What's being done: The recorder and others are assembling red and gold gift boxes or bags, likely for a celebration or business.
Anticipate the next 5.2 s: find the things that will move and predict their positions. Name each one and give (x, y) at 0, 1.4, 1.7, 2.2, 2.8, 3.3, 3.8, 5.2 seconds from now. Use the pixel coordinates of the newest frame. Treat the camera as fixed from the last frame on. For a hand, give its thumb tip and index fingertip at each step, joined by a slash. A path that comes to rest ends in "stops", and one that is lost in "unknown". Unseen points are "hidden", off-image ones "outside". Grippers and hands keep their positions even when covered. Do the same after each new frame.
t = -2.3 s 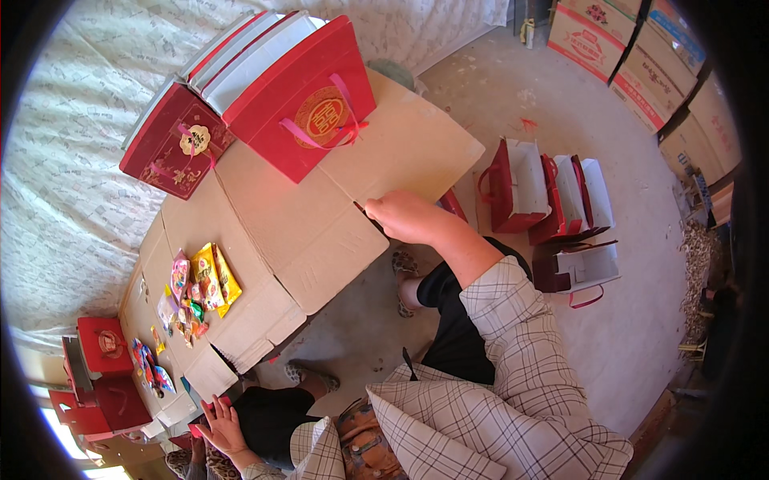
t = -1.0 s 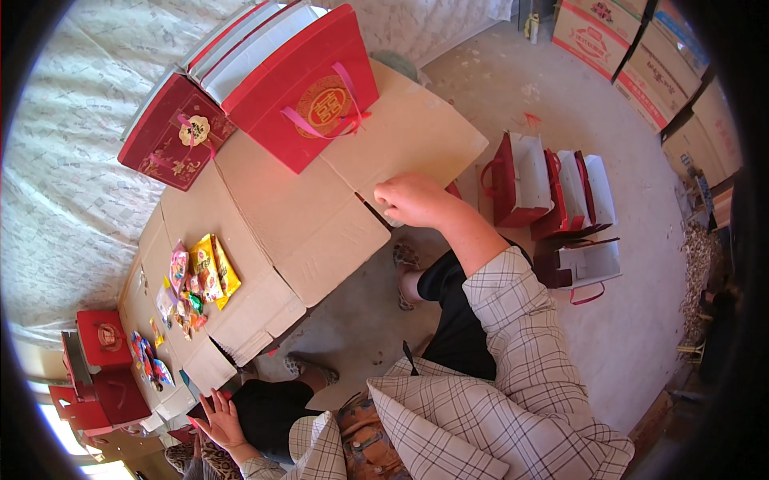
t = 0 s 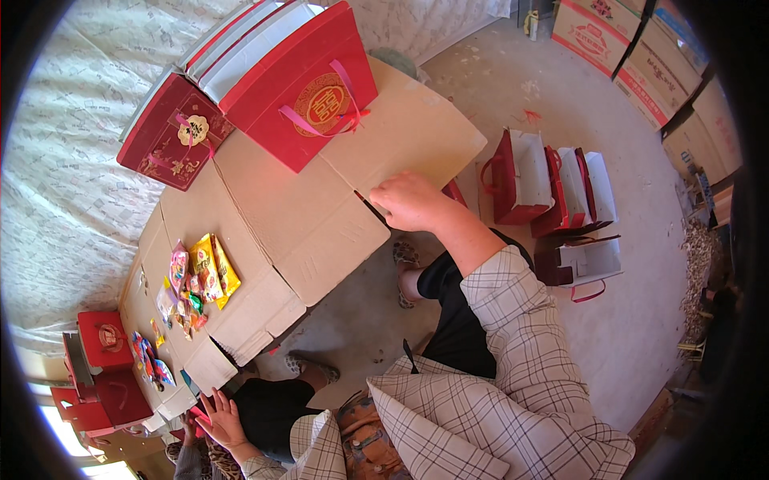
right hand: (389, 210)/(385, 203) (391, 208)/(386, 202) (393, 206)/(388, 201) (391, 205)/(386, 201) (463, 124)/(462, 118) (479, 139)/(474, 148) (439, 180)/(439, 162) (434, 193)/(432, 177)

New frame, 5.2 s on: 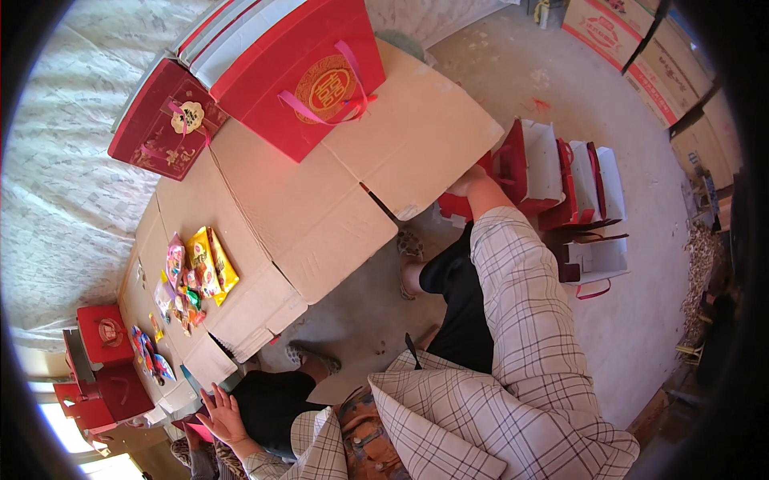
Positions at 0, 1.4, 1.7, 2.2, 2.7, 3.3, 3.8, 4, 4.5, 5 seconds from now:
red gift box with gold double-happiness emblem: (461, 197) (530, 76) outside (186, 151) (107, 434) outside outside outside outside (100, 439)
pile of candies and yellow and pink snack packets: (196, 276) (196, 276) (196, 276) (196, 276) (196, 276) (196, 276) (169, 294) (159, 304) (149, 340) (149, 340)
right hand: (441, 182)/(439, 165) (539, 114)/(549, 94) (602, 92)/(633, 93) (519, 145)/(520, 103) (409, 258)/(400, 224) (371, 356)/(348, 351) (242, 325)/(221, 317) (237, 330)/(217, 324) (295, 376)/(266, 367) (329, 288)/(318, 240)

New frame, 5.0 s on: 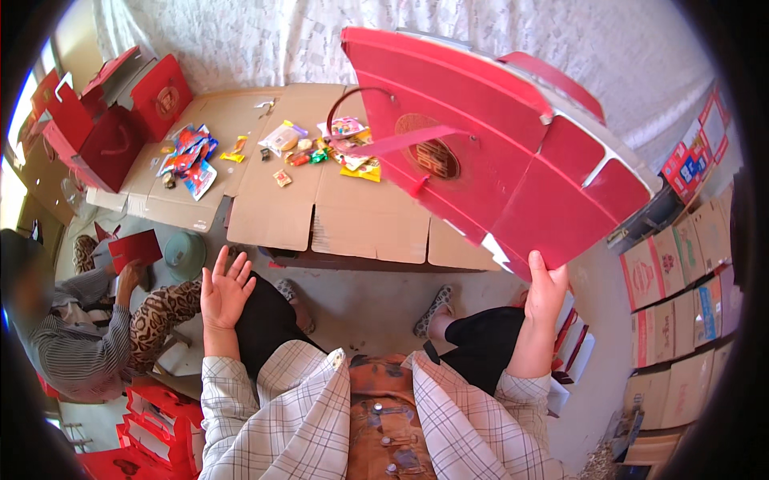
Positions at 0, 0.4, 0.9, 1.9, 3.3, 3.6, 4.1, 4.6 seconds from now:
red gift box with gold double-happiness emblem: (493, 150) (479, 154) (437, 179) (374, 253) (388, 250) (382, 250) (377, 247) (401, 238)
left hand: (203, 266)/(226, 245) (204, 265)/(226, 246) (204, 265)/(225, 245) (302, 258)/(313, 243) (288, 242)/(312, 229) (280, 242)/(306, 229) (285, 242)/(300, 225) (310, 235)/(313, 216)
right hand: (531, 252)/(540, 232) (521, 260)/(531, 237) (490, 271)/(493, 243) (460, 280)/(461, 263) (510, 265)/(506, 245) (509, 269)/(510, 246) (502, 268)/(502, 245) (493, 251)/(500, 234)

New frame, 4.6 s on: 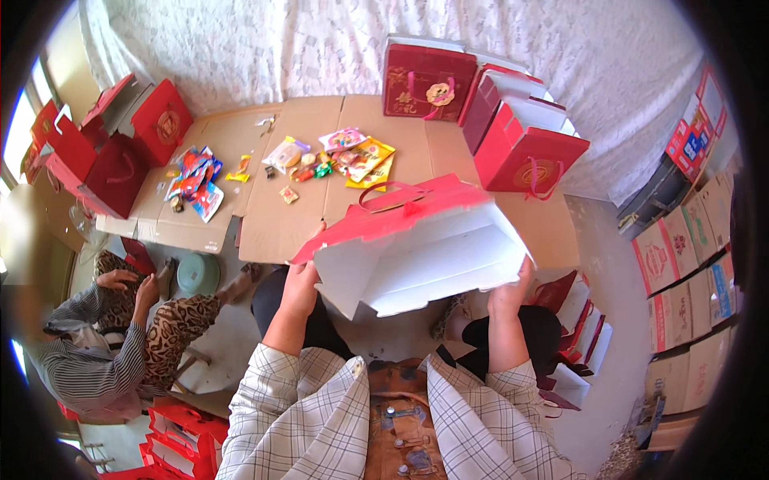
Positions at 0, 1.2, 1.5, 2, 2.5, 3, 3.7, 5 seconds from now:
red gift box with gold double-happiness emblem: (411, 246) (442, 186) (445, 183) (456, 190) (463, 191) (466, 198) (467, 200) (464, 207)
left hand: (320, 250)/(322, 230) (345, 193)/(349, 174) (345, 189)/(356, 172) (377, 191)/(345, 143) (397, 181)/(359, 113) (386, 196)/(374, 143) (395, 209)/(381, 169) (397, 216)/(376, 151)
right hand: (503, 251)/(509, 234) (488, 244)/(519, 211) (488, 245)/(518, 216) (538, 224)/(542, 182) (535, 213)/(534, 178) (538, 213)/(539, 185) (547, 220)/(528, 190) (550, 224)/(532, 192)

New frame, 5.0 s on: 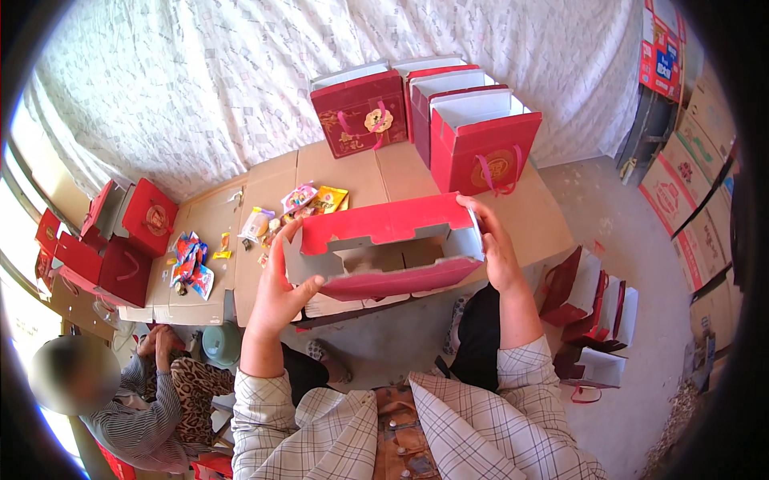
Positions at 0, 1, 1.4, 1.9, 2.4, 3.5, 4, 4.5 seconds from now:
left hand: (324, 272)/(293, 220) (323, 305)/(304, 272) (335, 300)/(296, 231) (346, 299)/(311, 239) (340, 291)/(332, 257) (340, 285)/(342, 263) (355, 293)/(342, 262) (354, 295)/(341, 266)
right hand: (488, 233)/(466, 202) (456, 233)/(462, 232) (446, 239)/(458, 224) (457, 235)/(470, 226) (461, 244)/(468, 235) (429, 292)/(444, 264) (424, 303)/(441, 257) (422, 302)/(442, 260)

